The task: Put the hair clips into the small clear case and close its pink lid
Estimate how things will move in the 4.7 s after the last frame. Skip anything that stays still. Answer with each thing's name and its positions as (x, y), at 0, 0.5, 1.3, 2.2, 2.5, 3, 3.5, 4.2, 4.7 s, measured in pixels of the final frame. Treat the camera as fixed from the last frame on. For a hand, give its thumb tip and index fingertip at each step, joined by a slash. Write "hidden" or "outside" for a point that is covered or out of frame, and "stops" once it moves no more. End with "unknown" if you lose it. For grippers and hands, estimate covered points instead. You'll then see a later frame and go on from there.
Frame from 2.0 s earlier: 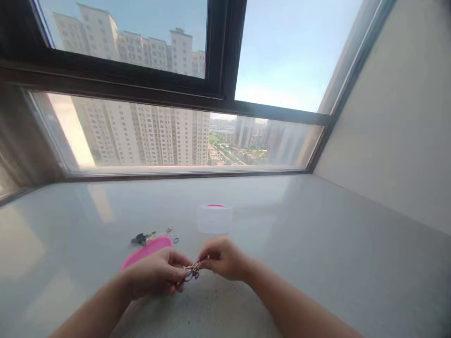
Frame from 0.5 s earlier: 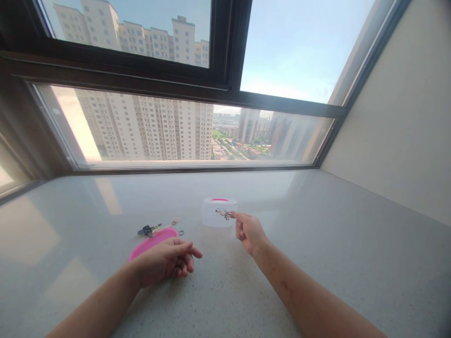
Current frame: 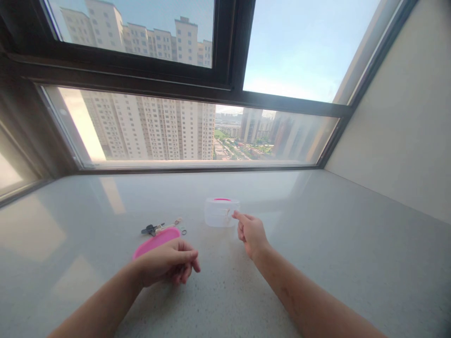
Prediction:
long beige hair clip: hidden hidden hidden hidden hidden (166, 226) (178, 224) (214, 233) (209, 239)
bunch of black hair clips: (151, 229) (154, 229) (156, 229) (161, 229) (160, 229) (155, 230) (155, 229) (156, 227) hidden
left hand: (201, 253)/(197, 271) (164, 220)/(160, 223) (150, 243)/(151, 245) (163, 231)/(171, 227) (161, 231)/(165, 230) (160, 224)/(163, 219) (179, 226)/(180, 225) (163, 222)/(168, 221) (165, 224)/(169, 226)
right hand: (235, 210)/(234, 217) (221, 223)/(221, 233) (217, 233)/(218, 242) (216, 234)/(218, 243) (215, 234)/(218, 243) (217, 234)/(219, 242) (212, 238)/(211, 238) (213, 231)/(213, 240) (206, 239)/(206, 241)

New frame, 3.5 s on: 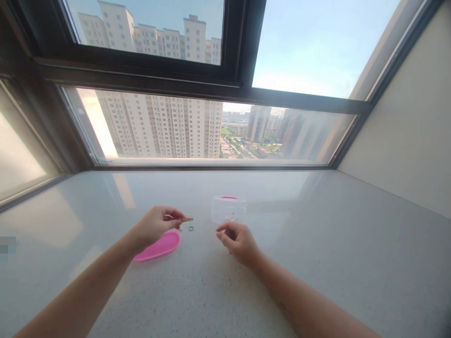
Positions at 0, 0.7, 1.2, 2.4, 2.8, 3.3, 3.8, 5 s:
long beige hair clip: (185, 220) (220, 230) (215, 236) (211, 239) stops
long beige hair clip: hidden (175, 225) (177, 218) (205, 237) stops
left hand: (186, 221)/(187, 221) (170, 217)/(175, 216) (172, 220)/(176, 221) (211, 245)/(211, 244) (211, 248)/(211, 248) stops
right hand: (218, 235)/(217, 235) (218, 228)/(219, 238) (212, 236)/(212, 238) (211, 249)/(209, 237) (209, 250)/(213, 241) (210, 251)/(212, 241) (209, 251)/(207, 244) (207, 251)/(202, 245)

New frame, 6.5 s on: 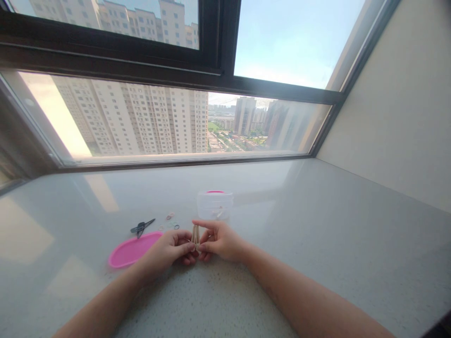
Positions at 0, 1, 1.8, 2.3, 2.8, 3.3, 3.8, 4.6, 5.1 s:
right hand: (196, 250)/(191, 222) (196, 250)/(192, 221) (195, 248)/(195, 222) (195, 246)/(195, 226) (194, 247)/(189, 232) (194, 249)/(189, 236) (196, 249)/(192, 222) (201, 251)/(192, 221) (197, 256)/(194, 219)

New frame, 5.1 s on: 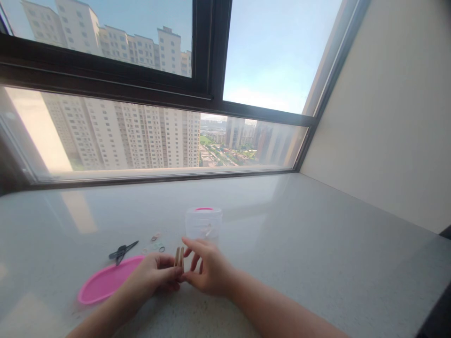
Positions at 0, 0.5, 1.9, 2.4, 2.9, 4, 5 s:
long beige hair clip: (182, 259) (181, 260) (182, 255) (183, 254) (193, 269) (217, 249) (204, 232)
long beige hair clip: (178, 259) (177, 259) (177, 255) (175, 254) (170, 259) hidden (166, 254)
left hand: (187, 267)/(184, 277) (186, 268)/(182, 280) (186, 267)/(183, 273) (182, 257)/(179, 268) (176, 264)/(172, 277) unknown
right hand: (182, 283)/(181, 239) (181, 287)/(175, 243) (176, 278)/(176, 262) (175, 273)/(179, 259) (186, 292)/(193, 277) (212, 258)/(211, 256) (202, 238)/(200, 238)

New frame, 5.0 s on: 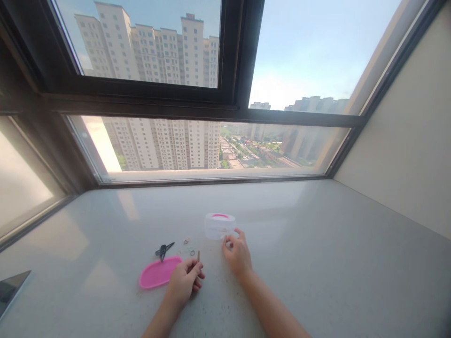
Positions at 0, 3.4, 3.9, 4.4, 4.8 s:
long beige hair clip: (198, 258) hidden hidden hidden (208, 243)

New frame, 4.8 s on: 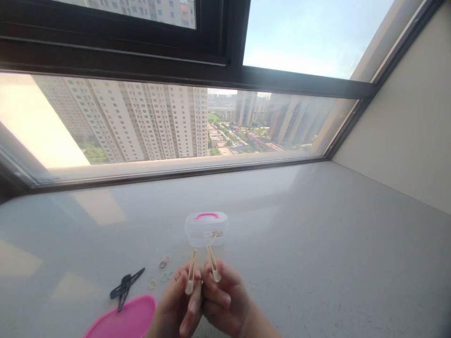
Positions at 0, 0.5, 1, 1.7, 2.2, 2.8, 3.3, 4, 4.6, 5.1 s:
long beige hair clip: (213, 263) (214, 259) (213, 257) (212, 258) (210, 256) (208, 255) (207, 254) stops
long beige hair clip: (192, 272) (195, 266) (193, 267) (191, 268) (192, 263) (192, 265) (193, 264) (190, 261) (189, 258) (191, 256)
left hand: (190, 270)/(198, 282) (192, 266)/(196, 298) unknown
right hand: (220, 262)/(211, 273) (218, 256)/(209, 274) (217, 256)/(209, 274) (216, 256)/(207, 271) (215, 257)/(205, 267) (214, 254)/(201, 266) (212, 253)/(200, 262) (211, 253)/(199, 260) stops

